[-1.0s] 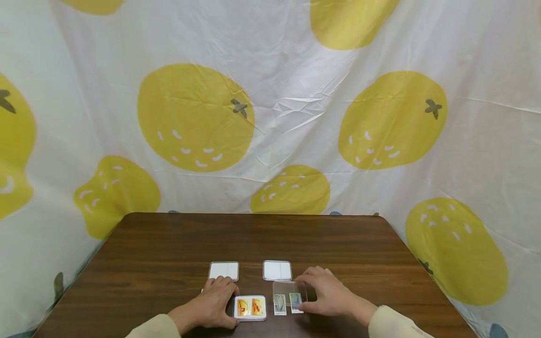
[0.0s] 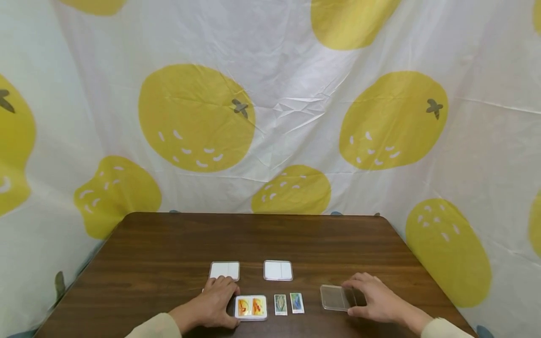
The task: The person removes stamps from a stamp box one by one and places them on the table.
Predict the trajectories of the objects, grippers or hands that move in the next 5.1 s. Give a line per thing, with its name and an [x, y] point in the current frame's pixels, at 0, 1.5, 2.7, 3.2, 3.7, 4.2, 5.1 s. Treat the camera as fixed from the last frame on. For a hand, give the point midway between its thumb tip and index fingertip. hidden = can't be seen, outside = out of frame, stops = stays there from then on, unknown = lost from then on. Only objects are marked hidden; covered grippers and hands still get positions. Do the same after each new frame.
right hand: [342, 291] [347, 295] [317, 275] [287, 273] [272, 280] [266, 287] [264, 296]

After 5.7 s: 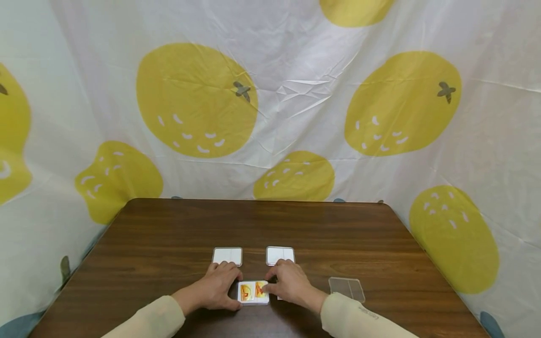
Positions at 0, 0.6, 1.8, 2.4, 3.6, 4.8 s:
yellow and red stamp: [261, 289] [262, 287] [259, 283] [263, 283] [263, 318] [261, 317]
right hand: [267, 280] [268, 276] [266, 272] [271, 273] [271, 304] [267, 294]

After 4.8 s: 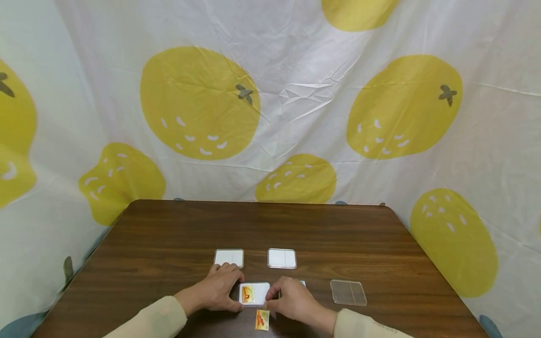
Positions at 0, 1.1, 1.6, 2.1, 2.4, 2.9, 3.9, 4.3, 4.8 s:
right hand: [269, 297] [267, 275] [265, 271] [260, 275] [257, 278] [257, 280] [261, 277] stops

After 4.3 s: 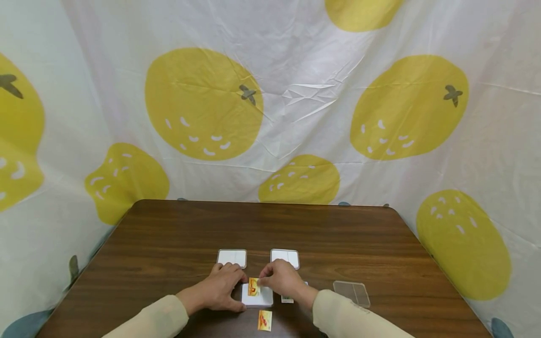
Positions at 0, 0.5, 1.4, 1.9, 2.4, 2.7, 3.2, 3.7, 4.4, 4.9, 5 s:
yellow and red stamp: [254, 287] [255, 286] [255, 289] [252, 301] [250, 315] [250, 319] stops
right hand: [263, 276] [263, 275] [264, 279] [262, 289] [259, 302] [258, 304] [258, 297] [262, 284] [290, 272] [324, 273] [335, 274]

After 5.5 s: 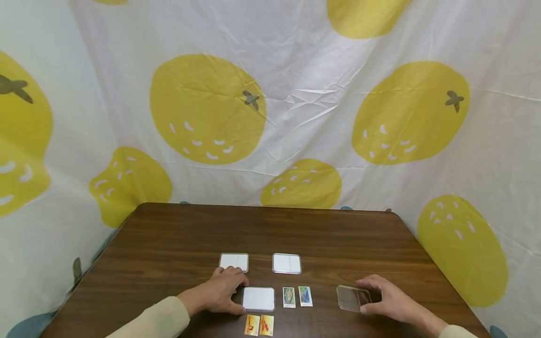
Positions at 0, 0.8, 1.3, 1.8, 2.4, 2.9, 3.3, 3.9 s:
clear plastic box lid: [354, 299] [353, 298] [329, 289] [292, 285] [268, 286] [260, 292] [259, 297] [259, 299]
left hand: [252, 292] [252, 293] [254, 284] [266, 275] [263, 281] [256, 285] [254, 290] [254, 291]
right hand: [355, 287] [352, 290] [330, 282] [296, 278] [276, 279] [270, 285] [267, 289] [267, 291]

